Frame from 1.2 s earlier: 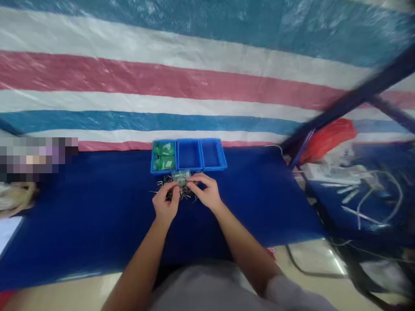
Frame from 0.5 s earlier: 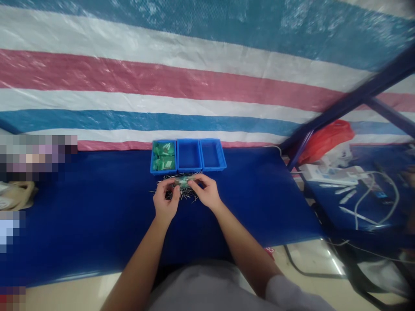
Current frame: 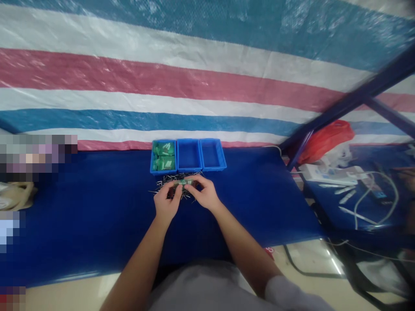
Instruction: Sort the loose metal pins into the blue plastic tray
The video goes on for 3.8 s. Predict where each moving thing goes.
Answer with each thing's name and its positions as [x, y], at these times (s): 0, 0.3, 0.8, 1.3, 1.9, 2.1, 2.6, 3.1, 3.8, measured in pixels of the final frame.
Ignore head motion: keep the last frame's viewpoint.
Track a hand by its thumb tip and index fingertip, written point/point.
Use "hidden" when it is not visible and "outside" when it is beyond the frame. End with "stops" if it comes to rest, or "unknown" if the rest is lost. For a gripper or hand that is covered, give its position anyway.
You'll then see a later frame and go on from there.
left hand: [180, 188]/[178, 183] [183, 188]/[176, 177] [184, 188]/[173, 175] [183, 188]/[174, 176] [177, 187]/[177, 181] [176, 188]/[176, 182] [177, 188]/[180, 186] [179, 187]/[173, 177] [175, 186]/[175, 180]
right hand: [186, 186]/[185, 179] [187, 185]/[186, 179] [187, 185]/[188, 181] [186, 185]/[186, 182] [186, 186]/[185, 183] [186, 187]/[184, 183] [192, 183]/[195, 176] [191, 182]/[191, 178] [193, 181]/[190, 175]

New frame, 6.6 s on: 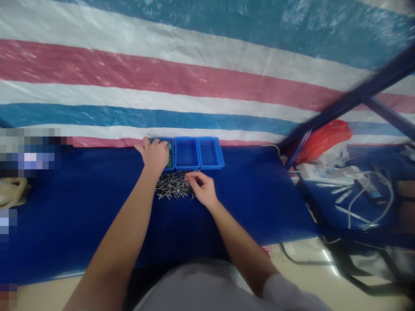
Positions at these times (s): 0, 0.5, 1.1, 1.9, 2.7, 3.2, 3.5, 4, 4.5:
left hand: [167, 147]/[170, 145] [194, 183]/[194, 179] [197, 194]/[198, 189] [192, 189]/[192, 188] [178, 181]/[180, 177] [177, 180]/[177, 178] [178, 181]/[178, 179] [178, 181]/[178, 176] [181, 184]/[182, 178]
right hand: [189, 177]/[185, 176] [199, 172]/[196, 170] [200, 171]/[198, 169] [191, 177]/[188, 175] [190, 178]/[188, 175] [187, 179]/[184, 176] [187, 179]/[185, 177] [189, 178]/[185, 180] [186, 180]/[184, 185]

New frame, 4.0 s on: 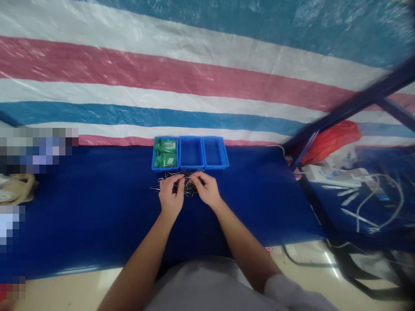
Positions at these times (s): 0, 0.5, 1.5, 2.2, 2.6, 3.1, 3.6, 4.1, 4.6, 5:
left hand: [183, 181]/[183, 176] [186, 184]/[187, 178] [182, 185]/[184, 181] [184, 184]/[184, 180] [184, 184]/[184, 187] [184, 186]/[185, 181] stops
right hand: [193, 177]/[190, 180] [191, 179]/[189, 184] [187, 187]/[185, 185] [192, 180]/[190, 186] [189, 184]/[186, 183] [190, 182]/[187, 180] [191, 181]/[191, 180] [193, 180]/[191, 182] [194, 180]/[192, 185] [190, 183]/[189, 181]

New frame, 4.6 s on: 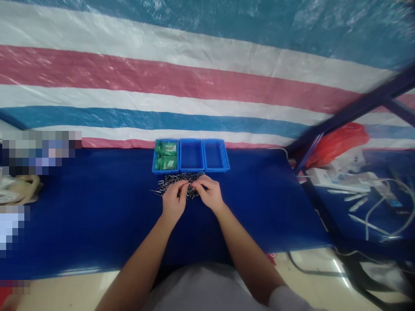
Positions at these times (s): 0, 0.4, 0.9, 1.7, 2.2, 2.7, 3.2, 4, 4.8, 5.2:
left hand: [185, 187]/[187, 181] [184, 186]/[185, 182] [186, 188]/[187, 182] [185, 187]/[186, 188] [186, 188]/[187, 181] [182, 187]/[184, 187] [184, 187]/[186, 190] [185, 187]/[186, 186] [188, 189]/[188, 183] [189, 190]/[190, 184]

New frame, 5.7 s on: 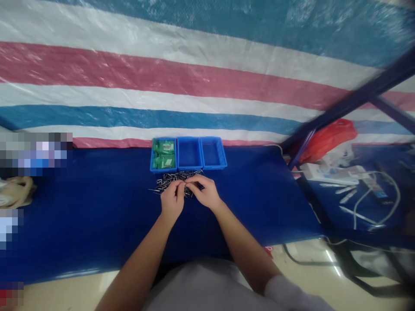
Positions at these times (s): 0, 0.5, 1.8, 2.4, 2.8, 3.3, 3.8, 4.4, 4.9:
left hand: [183, 184]/[184, 183] [185, 186]/[185, 179] [184, 185]/[184, 183] [184, 186]/[185, 181] [182, 184]/[182, 182] [186, 186]/[186, 180] [185, 186]/[186, 180] [184, 185]/[185, 185] [182, 186]/[183, 195]
right hand: [187, 184]/[185, 183] [191, 182]/[189, 186] [189, 182]/[187, 184] [190, 182]/[188, 187] [188, 184]/[185, 184] [191, 180]/[189, 184] [193, 180]/[190, 189] [192, 180]/[193, 193] [191, 181]/[192, 193]

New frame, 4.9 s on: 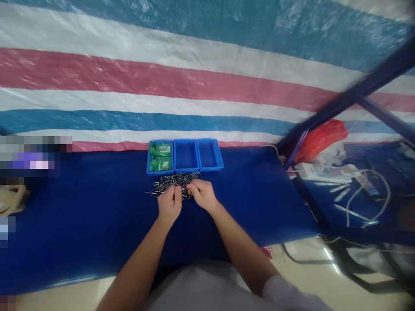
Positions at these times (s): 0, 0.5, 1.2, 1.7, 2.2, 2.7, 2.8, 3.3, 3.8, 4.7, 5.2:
left hand: [180, 188]/[180, 198] [178, 186]/[179, 196] [178, 188]/[180, 188] [182, 188]/[182, 184] [183, 189]/[183, 184] [179, 187]/[180, 185] [179, 186]/[180, 186] [180, 187]/[181, 184] [181, 188]/[180, 183] stops
right hand: [188, 184]/[190, 195] [186, 185]/[185, 189] [185, 186]/[183, 185] [188, 184]/[185, 185] [188, 183]/[186, 187] [184, 186]/[183, 184] [184, 186]/[182, 183] [187, 184]/[185, 189] [185, 184]/[184, 183] [204, 170]/[202, 164] [203, 170]/[201, 166]

